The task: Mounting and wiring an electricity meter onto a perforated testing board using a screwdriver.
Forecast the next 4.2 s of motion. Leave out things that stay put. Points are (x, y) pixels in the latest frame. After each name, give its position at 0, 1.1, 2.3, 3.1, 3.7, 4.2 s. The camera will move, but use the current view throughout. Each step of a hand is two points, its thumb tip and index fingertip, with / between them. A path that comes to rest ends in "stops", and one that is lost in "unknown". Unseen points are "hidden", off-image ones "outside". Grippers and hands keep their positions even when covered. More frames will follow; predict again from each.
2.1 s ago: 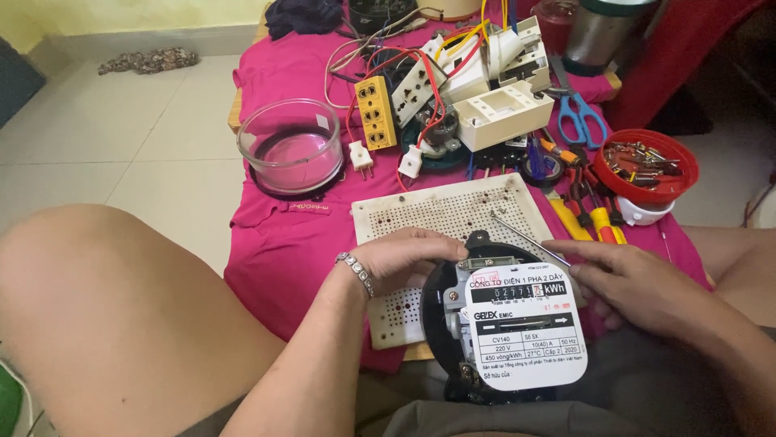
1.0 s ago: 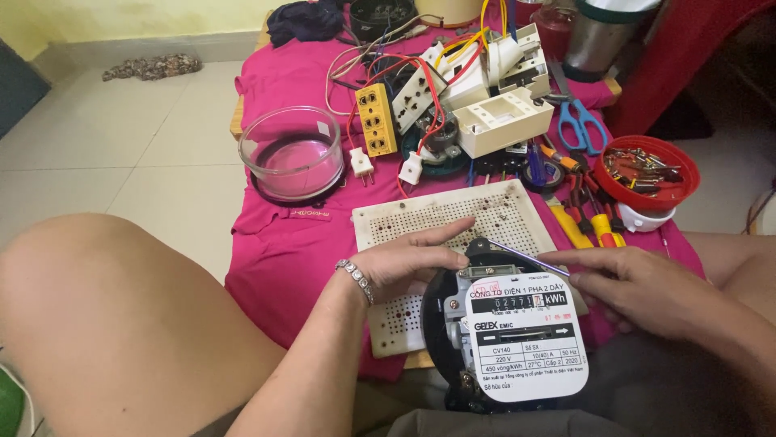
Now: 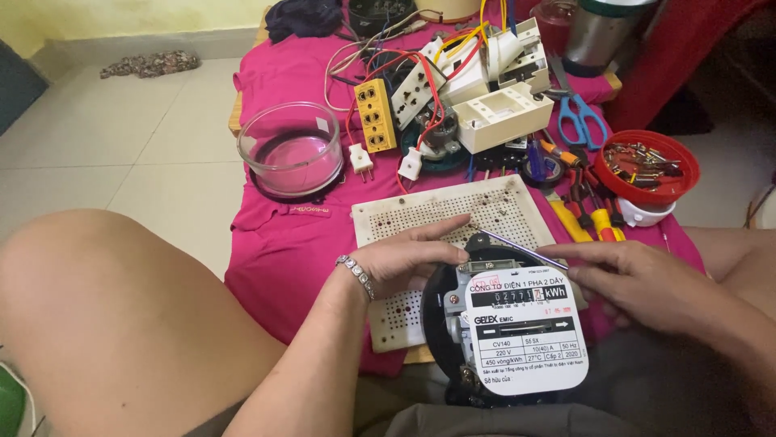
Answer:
long red-handled screwdriver: (567, 268) (615, 211) (635, 197) (628, 210) (631, 206) (633, 201)
left hand: (459, 259)/(472, 221) (457, 257)/(469, 259) stops
right hand: (577, 278)/(546, 260) (614, 205)/(561, 206) (630, 195)/(604, 199) (576, 233)/(551, 235) (580, 234)/(560, 231) (579, 232)/(563, 234)

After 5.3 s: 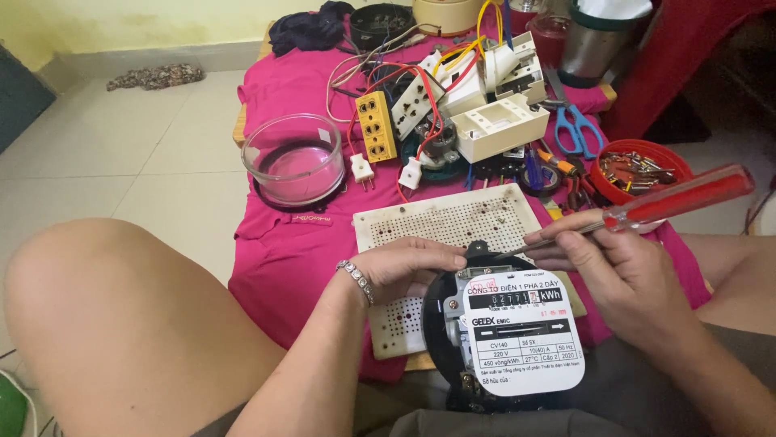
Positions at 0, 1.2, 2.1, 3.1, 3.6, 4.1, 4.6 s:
long red-handled screwdriver: (618, 217) (615, 222) (592, 222) (538, 209) (507, 212) (499, 223) (505, 210)
right hand: (566, 243)/(545, 240) (563, 246)/(542, 246) (532, 258)/(516, 246) (502, 259)/(488, 249) (499, 258)/(487, 239) (492, 263)/(479, 249) (491, 258)/(481, 240)

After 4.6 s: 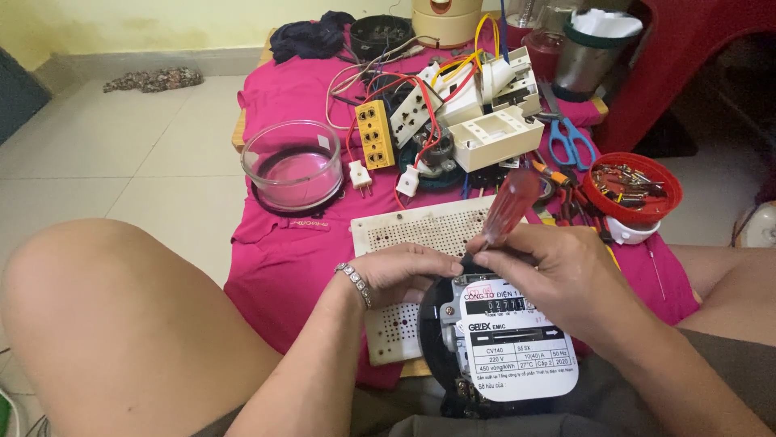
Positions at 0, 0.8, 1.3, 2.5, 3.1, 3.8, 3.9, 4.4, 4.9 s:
long red-handled screwdriver: (502, 218) (645, 214) (628, 244) (617, 246) (618, 261) (603, 282) (602, 277) (590, 266) (565, 255)
right hand: (489, 264)/(479, 247) (595, 212)/(597, 210) (584, 228)/(584, 234) (580, 233)/(580, 241) (590, 239)/(576, 250) (585, 265)/(568, 261) (584, 261)/(563, 257) (580, 248)/(557, 256) (577, 229)/(572, 242)

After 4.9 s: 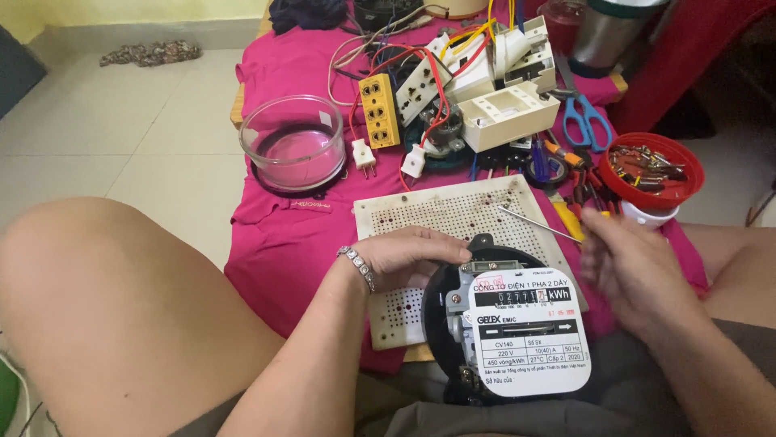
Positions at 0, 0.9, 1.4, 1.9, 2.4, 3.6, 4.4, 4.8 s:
long red-handled screwdriver: (580, 240) (637, 269) (651, 274) stops
right hand: (594, 213)/(587, 227) (494, 215)/(519, 216) (501, 212)/(508, 215) (506, 209)/(504, 209) (507, 209)/(504, 207) (514, 213)/(501, 200) stops

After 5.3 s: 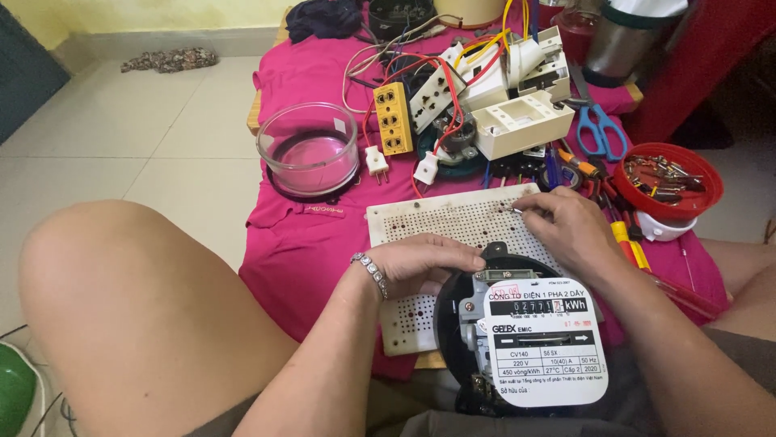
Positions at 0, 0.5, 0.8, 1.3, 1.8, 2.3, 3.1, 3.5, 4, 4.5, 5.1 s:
long red-handled screwdriver: (664, 288) (664, 284) (662, 284) (655, 279) (655, 280) (654, 274) (653, 271) (651, 271) (651, 271) (653, 271) (655, 264)

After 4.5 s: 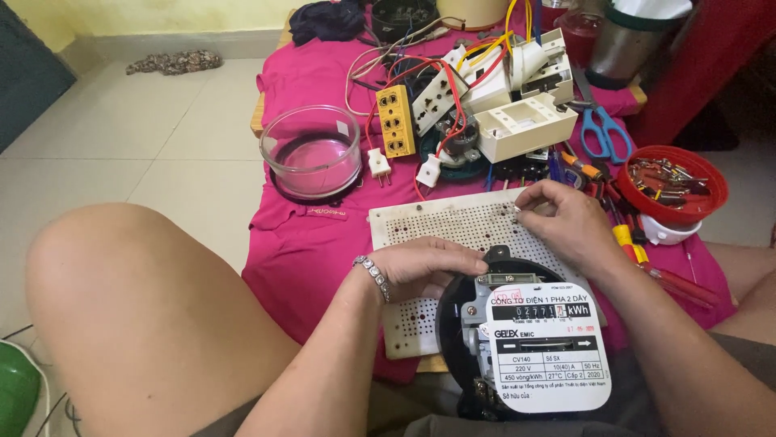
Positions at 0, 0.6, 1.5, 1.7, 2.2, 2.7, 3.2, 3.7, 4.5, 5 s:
long red-handled screwdriver: (657, 274) (658, 267) (672, 285) (533, 194) (519, 207) (532, 216) (525, 183) (522, 186) (531, 191) (523, 192)
right hand: (526, 223)/(520, 207) (529, 229)/(519, 218) (529, 226)/(527, 220) (528, 199)/(522, 193) (521, 211)/(517, 207) (508, 245)/(525, 244) (515, 209)/(514, 211) (515, 212)/(507, 211) (524, 209)/(520, 206) (502, 211)/(507, 204)

